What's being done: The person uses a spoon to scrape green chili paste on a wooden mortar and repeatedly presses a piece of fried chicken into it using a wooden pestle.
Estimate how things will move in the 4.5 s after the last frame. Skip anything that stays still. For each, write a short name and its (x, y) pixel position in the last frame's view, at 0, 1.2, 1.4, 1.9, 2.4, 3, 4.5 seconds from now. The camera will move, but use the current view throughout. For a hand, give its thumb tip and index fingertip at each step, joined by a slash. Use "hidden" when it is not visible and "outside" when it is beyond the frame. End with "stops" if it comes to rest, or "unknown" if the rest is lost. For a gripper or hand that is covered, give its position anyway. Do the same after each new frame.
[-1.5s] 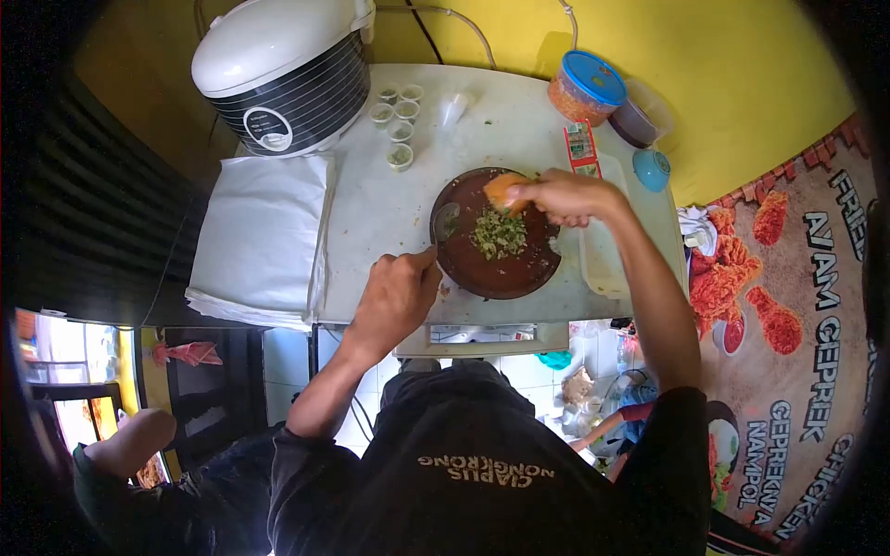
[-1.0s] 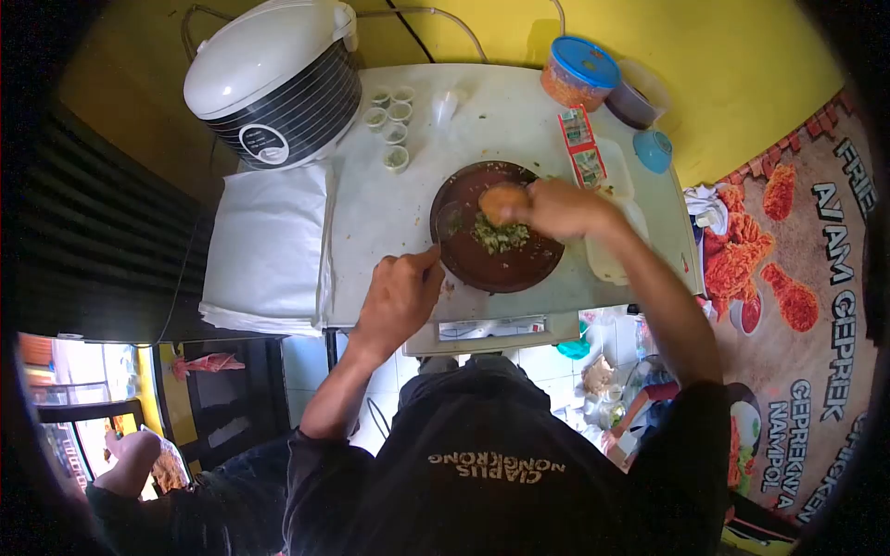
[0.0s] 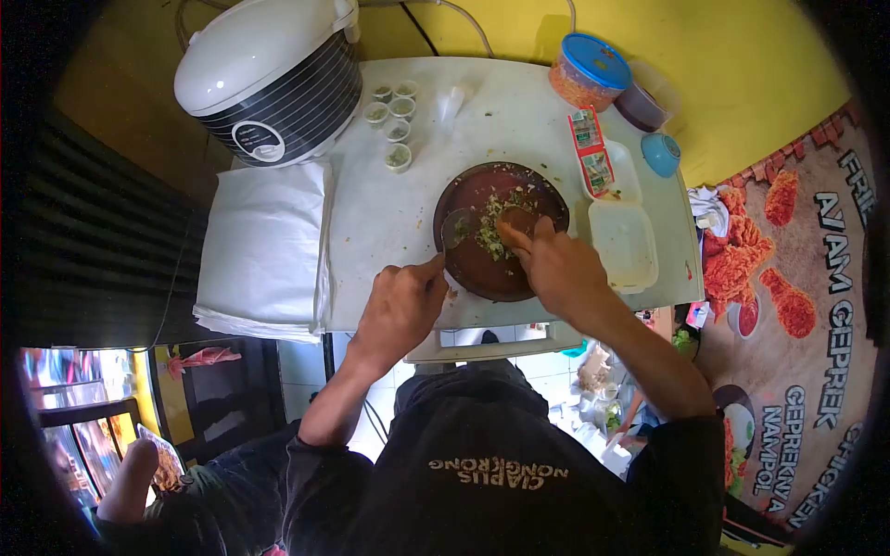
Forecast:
wooden pestle: (517, 231) (483, 216) (486, 226) (493, 218) (476, 224) (525, 193) (487, 238)
metal spoon: (453, 234) (452, 227) (445, 226) (464, 225) (446, 205) (467, 228) (445, 222)
left hand: (441, 278)/(446, 263) (443, 274)/(445, 257) (433, 266)/(436, 251) (457, 261)/(460, 242) (441, 248)/(442, 239) (459, 274)/(461, 257) (437, 267)/(437, 259)
right hand: (517, 258)/(533, 235) (493, 233)/(483, 212) (498, 233)/(487, 222) (508, 232)/(524, 223) (479, 246)/(502, 233) (525, 197)/(560, 223) (498, 244)/(506, 241)

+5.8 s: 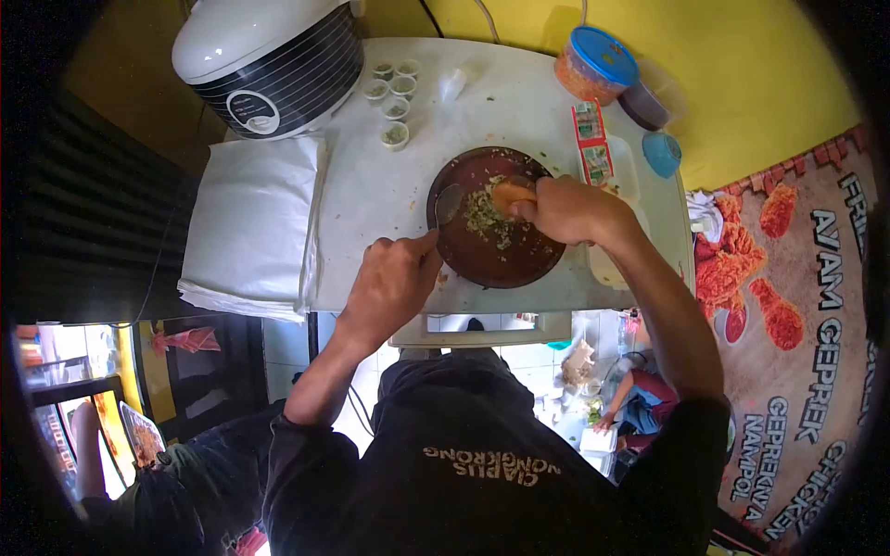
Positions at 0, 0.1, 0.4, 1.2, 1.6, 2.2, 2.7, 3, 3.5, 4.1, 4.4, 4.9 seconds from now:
wooden pestle: (515, 196) (512, 215) (512, 173) (524, 191) (509, 189) (538, 218) (518, 202) (496, 206) (511, 169) (515, 206) (505, 206) (501, 195)
metal spoon: (446, 210) (446, 210) (439, 207) (474, 213) (452, 199) (462, 205) (441, 211) (437, 212) (435, 205) (447, 208) (450, 201) (455, 212)
left hand: (435, 258)/(439, 245) (433, 246)/(437, 234) (428, 254)/(430, 245) (461, 258)/(464, 239) (443, 248)/(443, 226) (450, 250)/(453, 237) (425, 250)/(427, 252) (421, 253)/(421, 252) (425, 252)/(422, 240) (432, 253)/(432, 235) (436, 247)/(433, 241) (441, 252)/(439, 253)
right hand: (514, 224)/(543, 226) (506, 215)/(534, 196) (510, 176)/(548, 198) (531, 185)/(552, 237) (502, 208)/(540, 222) (551, 215)/(540, 243) (515, 202)/(546, 227) (485, 223)/(503, 199) (504, 164)/(557, 190) (518, 206)/(541, 224) (497, 220)/(520, 211) (506, 206)/(512, 198)

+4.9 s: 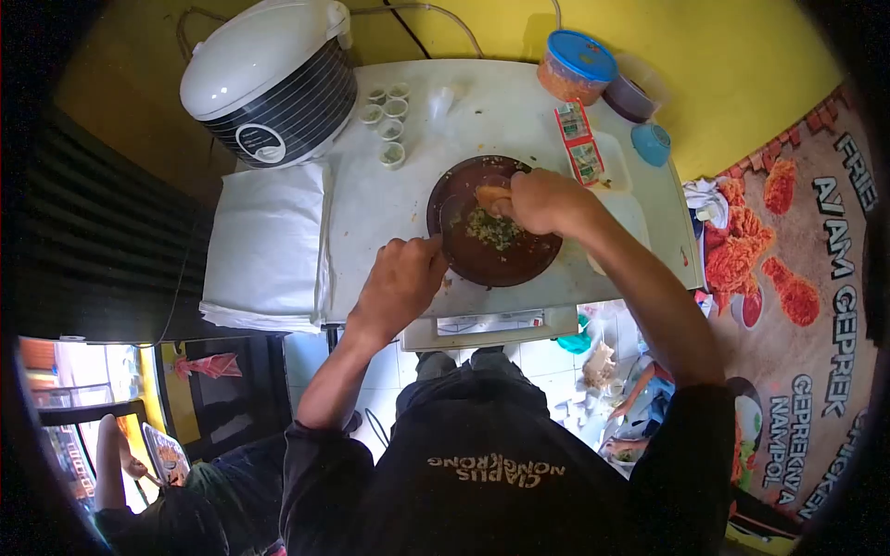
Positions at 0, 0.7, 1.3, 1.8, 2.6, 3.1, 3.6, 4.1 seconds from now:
wooden pestle: (495, 200) (493, 205) (488, 185) (506, 207) (484, 196) (511, 202) (518, 220) (500, 228)
left hand: (441, 256)/(440, 258) (438, 260)/(439, 256) (433, 265)/(436, 257) (428, 270)/(428, 254) (432, 266)/(434, 261) (430, 277)/(430, 259) (426, 267)/(429, 260) (431, 259)/(433, 262)
right hand: (500, 209)/(507, 202) (493, 216)/(519, 209) (493, 202)/(510, 192) (507, 221)/(539, 218) (487, 209)/(510, 201) (511, 203)/(541, 213) (525, 226)/(552, 228) (501, 248)/(516, 233)

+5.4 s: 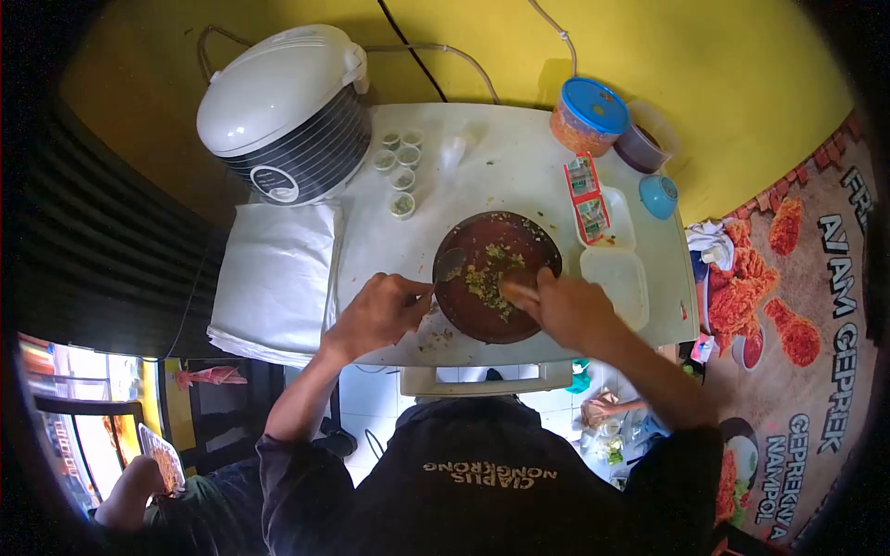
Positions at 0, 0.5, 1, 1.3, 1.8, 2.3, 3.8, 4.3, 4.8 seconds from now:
wooden pestle: (520, 288) (511, 292) (478, 287) (501, 278) (512, 264) (519, 267) (486, 281) (511, 261) (547, 281)
metal spoon: (448, 270) (446, 279) (445, 279) (446, 267) (468, 256) (467, 259) (451, 268) (447, 274) (457, 250)
left hand: (429, 297)/(438, 299) (428, 305)/(430, 317) (432, 311)/(426, 329) (410, 300)/(419, 289) (431, 293)/(447, 271) (426, 296)/(448, 275) (416, 314)/(434, 287) (402, 318)/(427, 290) (420, 293)/(443, 265)
right hand: (518, 298)/(551, 290) (515, 308)/(542, 287) (485, 308)/(513, 289) (504, 291)/(531, 276) (507, 273)/(528, 297) (517, 277)/(546, 286) (488, 300)/(523, 289) (512, 262)/(550, 278) (553, 276)/(567, 316)

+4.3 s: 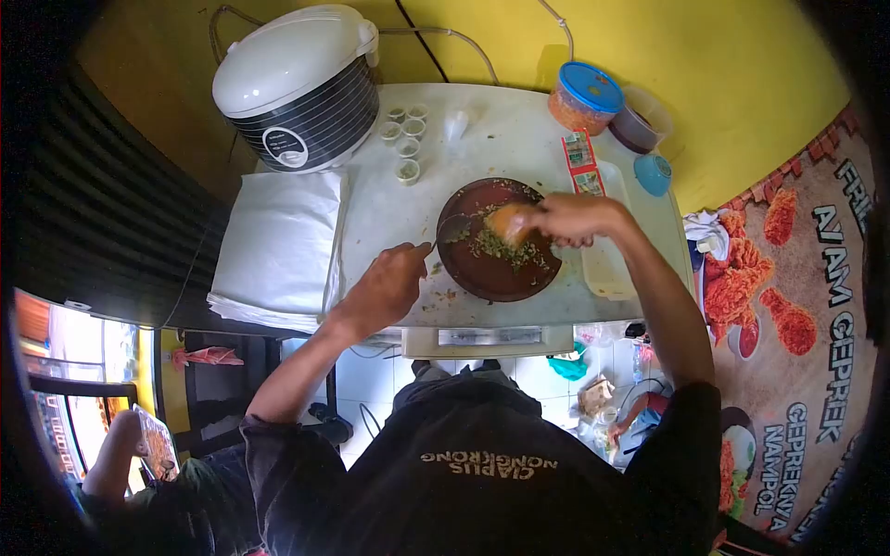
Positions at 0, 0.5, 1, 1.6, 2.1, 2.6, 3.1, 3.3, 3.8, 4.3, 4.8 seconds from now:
wooden pestle: (513, 222) (548, 240) (544, 236) (517, 245) (497, 241) (494, 236) (514, 237) (503, 227) (504, 243) (521, 210) (541, 199)
metal spoon: (452, 231) (461, 209) (458, 221) (482, 242) (458, 211) (446, 222) (477, 235) (462, 214) (456, 214) (457, 210) (465, 214)
left hand: (406, 274)/(432, 246) (424, 251)/(448, 224) (422, 266)/(445, 234) (447, 289)/(466, 256) (427, 255)/(448, 228) (417, 272)/(431, 238) (446, 292)/(457, 258) (436, 260)/(452, 232) (424, 258)/(445, 224) (424, 255)/(444, 227) (432, 262)/(446, 233)
right hand: (514, 221)/(550, 240) (554, 233)/(568, 276) (550, 226)/(553, 266) (531, 234)/(521, 275) (504, 259)/(524, 246) (496, 252)/(522, 247) (517, 248)/(549, 264) (515, 234)/(529, 245) (506, 247)/(534, 246) (522, 203)/(570, 223) (539, 196)/(575, 228)

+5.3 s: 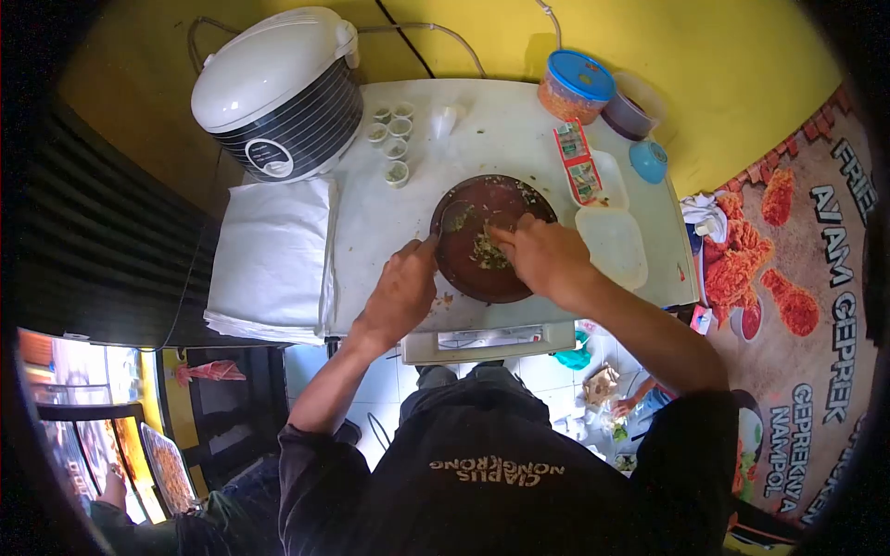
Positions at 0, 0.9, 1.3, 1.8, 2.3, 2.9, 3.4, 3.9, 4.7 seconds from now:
wooden pestle: (502, 231) (484, 235) (487, 257) (515, 255) (501, 226) (487, 224) (486, 228) (481, 242) (494, 228)
right hand: (495, 233)/(529, 239) (495, 241)/(511, 247) (491, 285)/(514, 263) (515, 274)/(542, 264) (502, 233)/(529, 222) (490, 241)/(513, 234) (498, 247)/(520, 233) (495, 263)/(513, 248) (494, 236)/(524, 237)

